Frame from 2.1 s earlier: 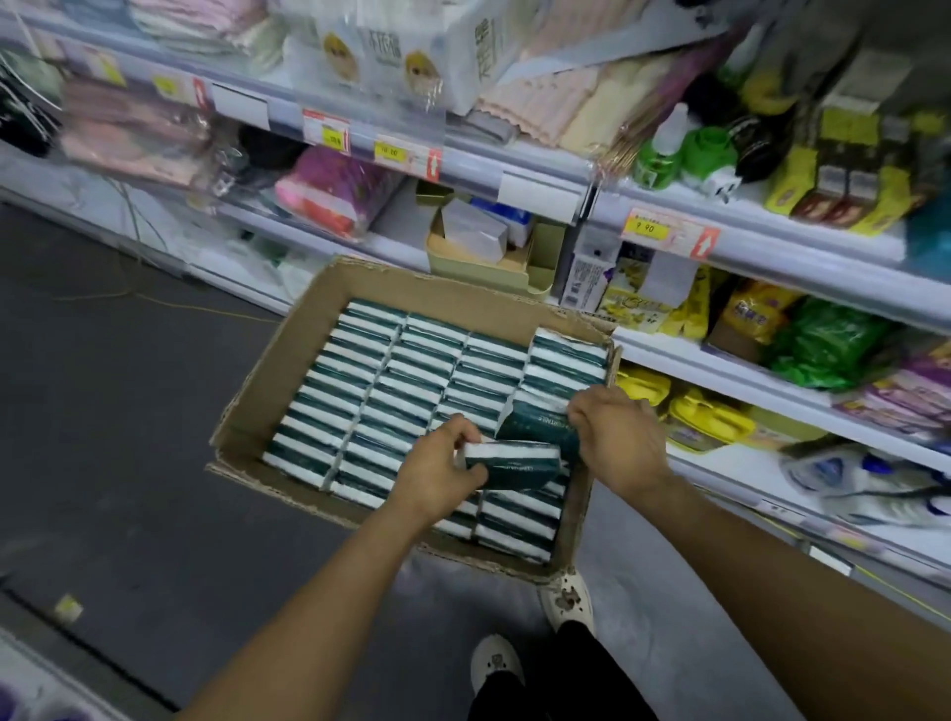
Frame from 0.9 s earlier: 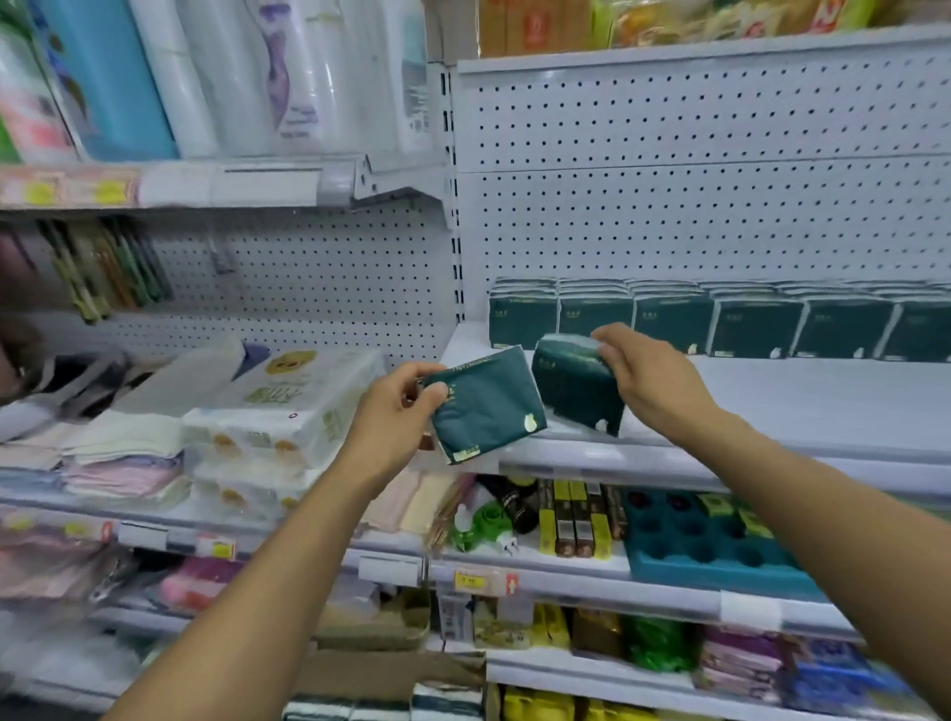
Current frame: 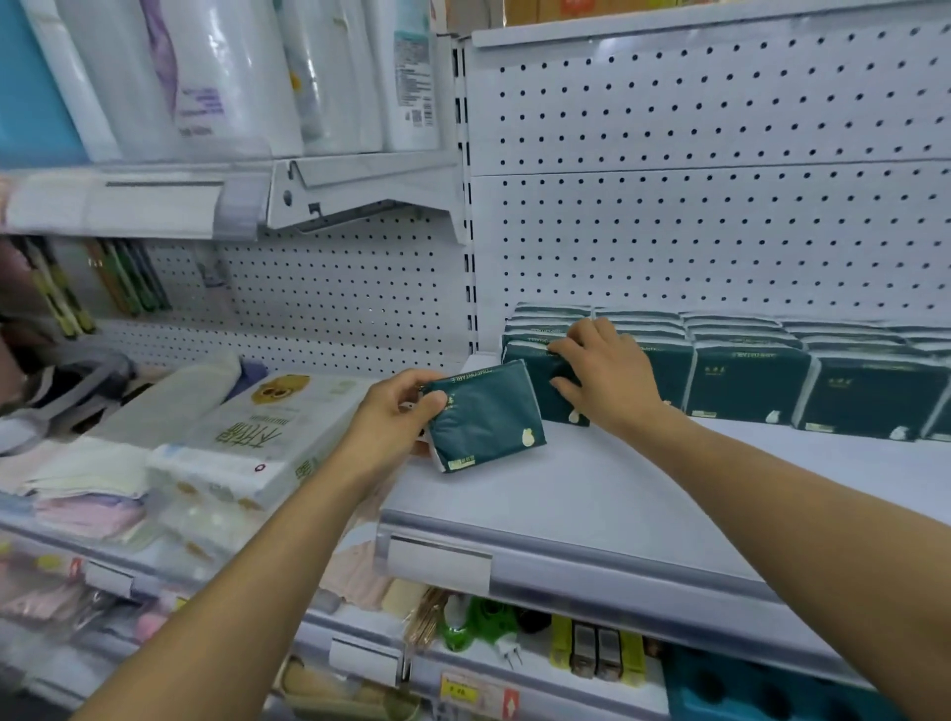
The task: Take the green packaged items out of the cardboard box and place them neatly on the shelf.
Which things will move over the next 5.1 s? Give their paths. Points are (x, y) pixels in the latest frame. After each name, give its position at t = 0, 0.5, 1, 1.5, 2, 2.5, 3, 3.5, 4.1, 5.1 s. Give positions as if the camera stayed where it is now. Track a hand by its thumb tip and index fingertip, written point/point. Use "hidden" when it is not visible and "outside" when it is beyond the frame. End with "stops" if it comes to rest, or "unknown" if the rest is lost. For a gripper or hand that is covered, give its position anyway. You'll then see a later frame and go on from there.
green tissue pack: (541, 381) (551, 365) (548, 379) stops
green tissue pack: (484, 416) (583, 438) (643, 395) (632, 387) (641, 388) stops
green tissue pack: hidden hidden hidden hidden hidden hidden hidden outside outside (728, 603)
left hand: (436, 393)/(450, 381) (551, 399)/(554, 365) (540, 386)/(519, 346) (524, 380)/(505, 335) (534, 389)/(496, 325) outside/(358, 638) outside outside outside (655, 548)/(659, 515)
right hand: (556, 377)/(559, 347) (584, 441)/(572, 382) (654, 405)/(654, 365) (644, 389)/(644, 358) (638, 396)/(649, 343) outside/(491, 653) outside outside outside outside

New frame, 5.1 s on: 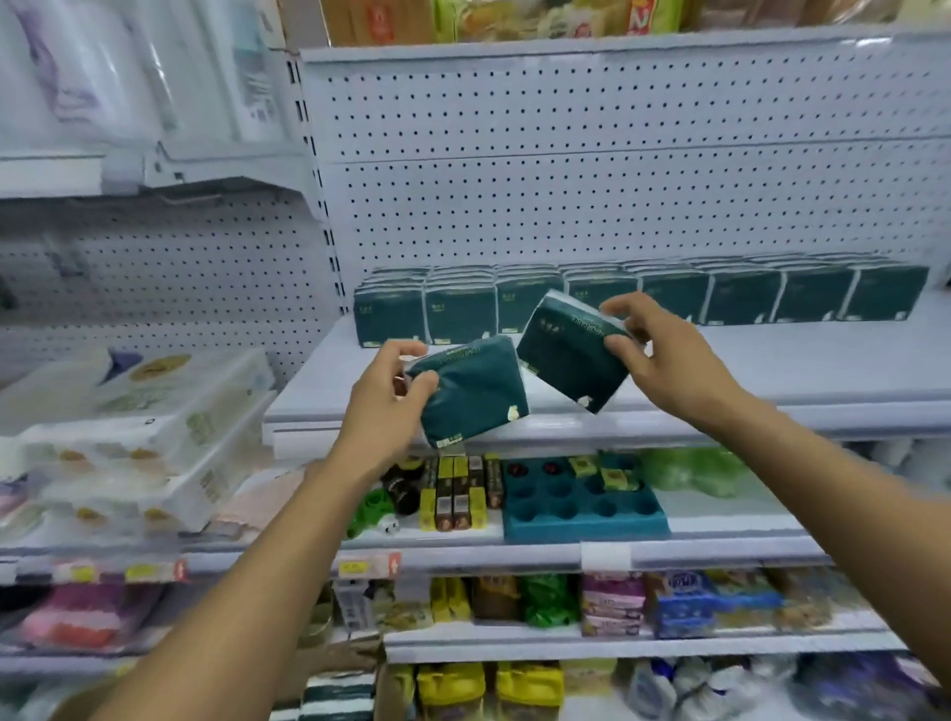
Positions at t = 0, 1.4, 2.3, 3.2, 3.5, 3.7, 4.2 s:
green tissue pack: (574, 351) (533, 313) (539, 310) (531, 312) stops
green tissue pack: (470, 391) (497, 336) (617, 315) (606, 306) stops
left hand: (429, 370)/(430, 351) (480, 338)/(486, 308) (533, 334)/(537, 289) (555, 331)/(546, 277) (540, 452)/(521, 395) (477, 534)/(450, 472) outside/(218, 654)
right hand: (611, 336)/(604, 310) (544, 310)/(543, 293) (630, 317)/(624, 288) (613, 314)/(617, 279) (584, 429)/(578, 390) (524, 498)/(515, 455) (298, 704)/(303, 653)

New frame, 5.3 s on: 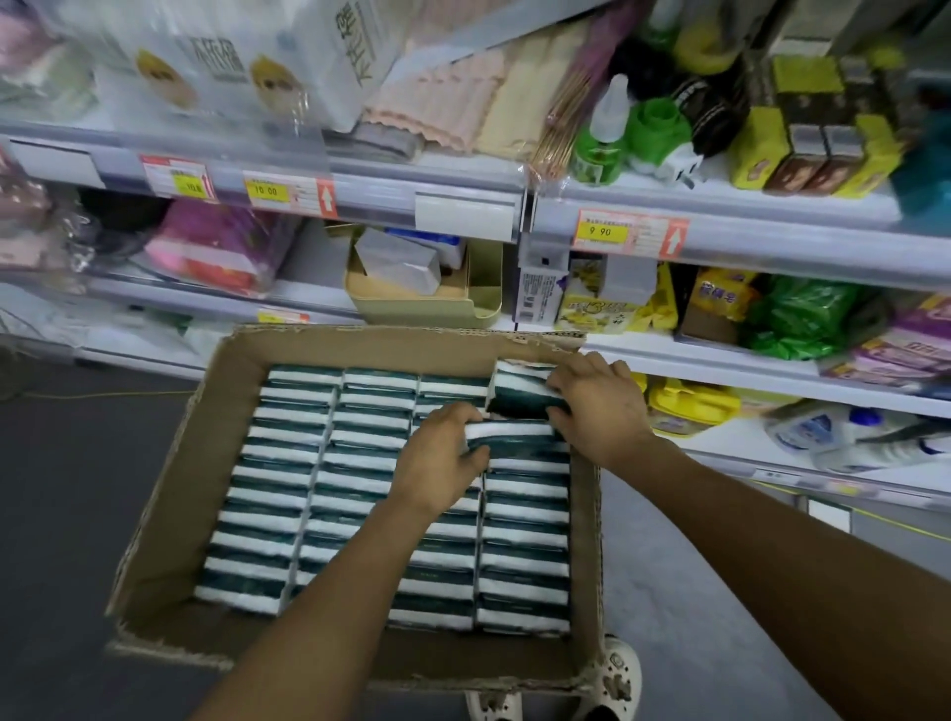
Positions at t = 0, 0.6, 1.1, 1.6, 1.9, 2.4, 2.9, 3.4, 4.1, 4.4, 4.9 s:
green tissue pack: (528, 392) outside hidden hidden outside hidden outside outside outside stops
green tissue pack: (513, 437) (663, 369) hidden hidden hidden hidden outside outside outside stops
left hand: (486, 441)/(479, 416) (615, 307)/(628, 255) unknown
right hand: (551, 402)/(549, 378) outside unknown

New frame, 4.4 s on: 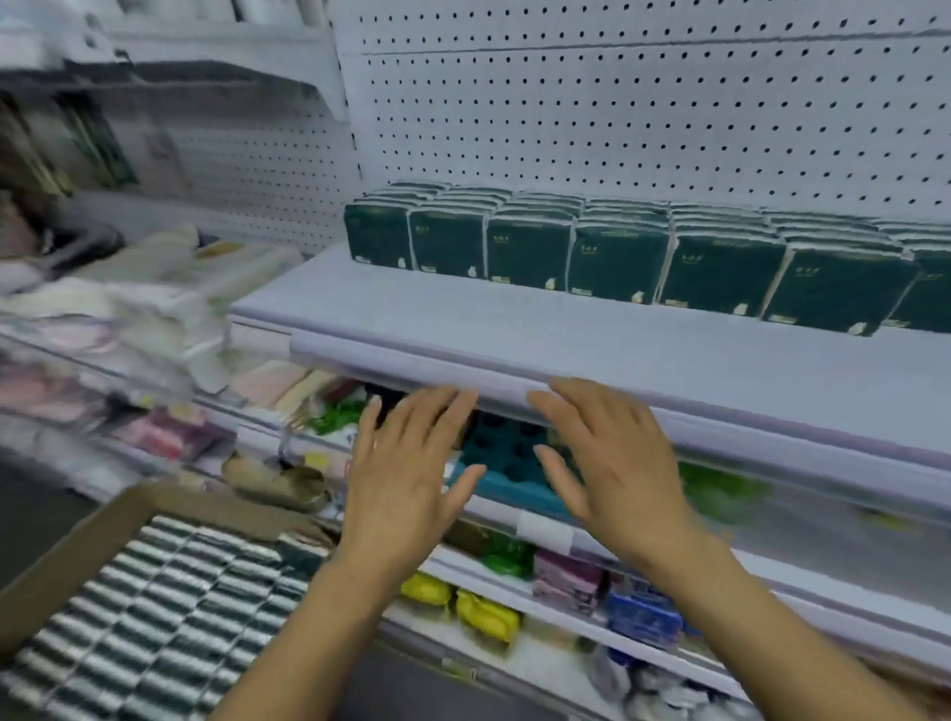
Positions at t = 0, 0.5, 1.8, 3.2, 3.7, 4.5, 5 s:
green tissue pack: (302, 553) (302, 553) (299, 558) (513, 489) outside outside outside
green tissue pack: hidden hidden (246, 610) (413, 479) (716, 423) (836, 351) (863, 344)
left hand: (479, 462)/(463, 394) (178, 542)/(178, 490) (235, 600)/(239, 594) (394, 463)/(394, 424) (716, 392)/(716, 339) (850, 345)/(861, 318) (864, 319)/(884, 309)
right hand: (545, 445)/(542, 395) (258, 523)/(271, 497) (319, 575)/(323, 560) (532, 497)/(548, 462) outside outside outside

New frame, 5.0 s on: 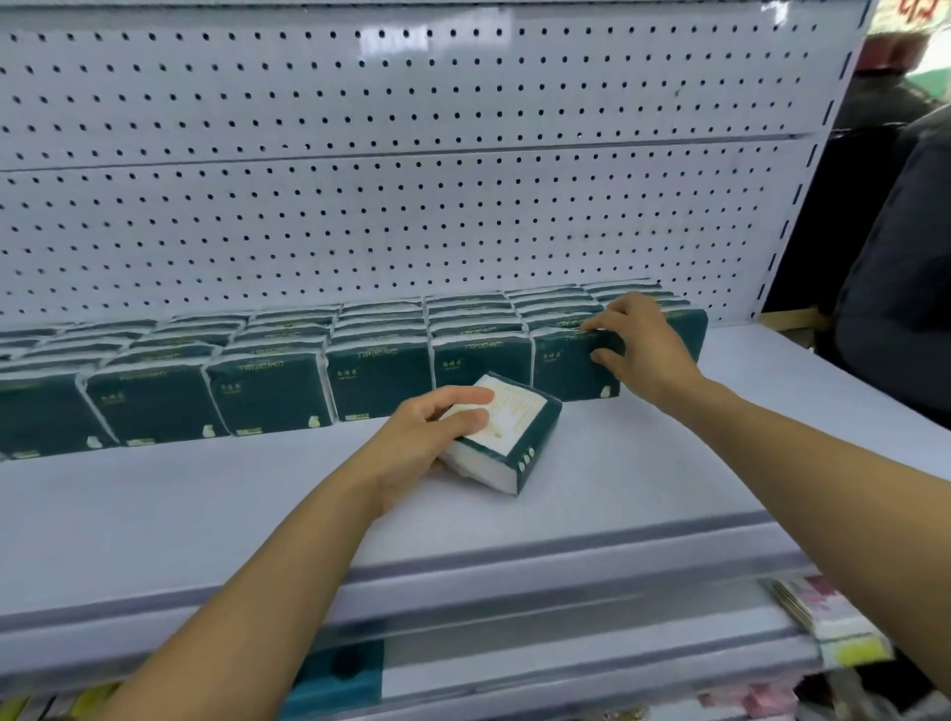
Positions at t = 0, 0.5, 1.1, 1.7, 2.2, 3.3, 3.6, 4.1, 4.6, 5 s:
green tissue pack: (575, 364) (622, 343) (604, 353) (590, 360) (582, 361) (584, 371) (584, 371) hidden hidden hidden
green tissue pack: (499, 431) (546, 376) (610, 358) (697, 370) (670, 356) (671, 360) (671, 360) hidden hidden hidden
left hand: (484, 413)/(498, 398) (428, 342)/(519, 386) (594, 407)/(577, 369) (581, 379)/(578, 314) (552, 393)/(563, 333) (519, 620)/(459, 513) outside unknown
right hand: (597, 350)/(588, 320) (575, 408)/(567, 375) (635, 383)/(652, 327) (713, 358)/(712, 333) (688, 340)/(680, 315) (590, 581)/(577, 488) outside/(292, 716) outside outside outside

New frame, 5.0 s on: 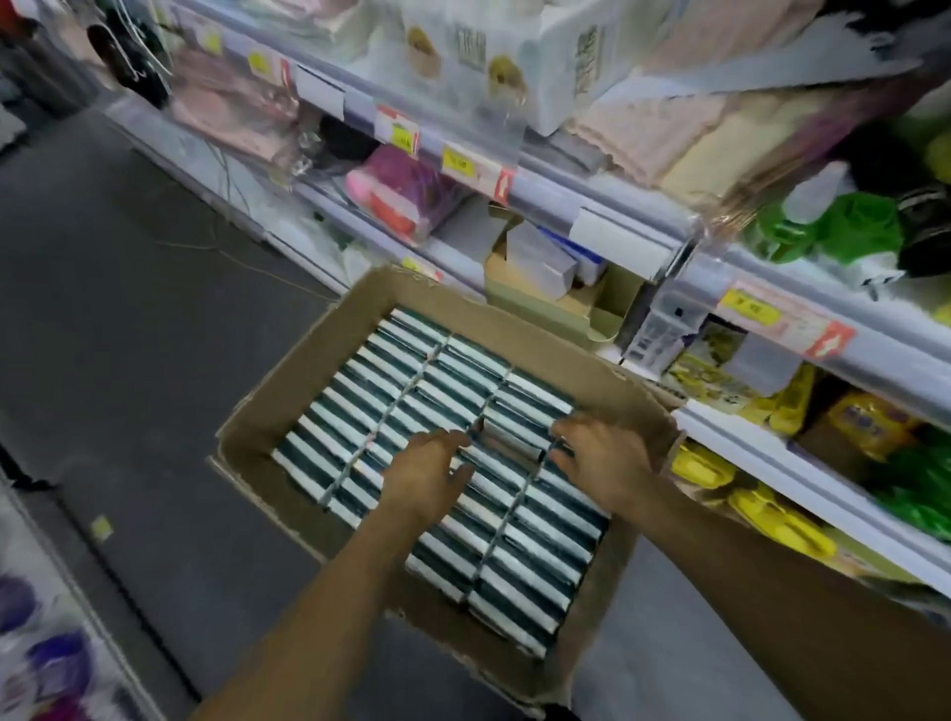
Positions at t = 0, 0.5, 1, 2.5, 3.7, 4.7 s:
green tissue pack: (519, 425) (514, 423) (525, 409) hidden outside hidden
green tissue pack: (495, 464) (497, 463) (495, 444) outside outside hidden
left hand: (473, 463)/(469, 437) (467, 457)/(481, 437) (462, 438)/(469, 428) unknown
right hand: (550, 439)/(551, 428) (522, 443)/(535, 424) (539, 424)/(551, 409) unknown

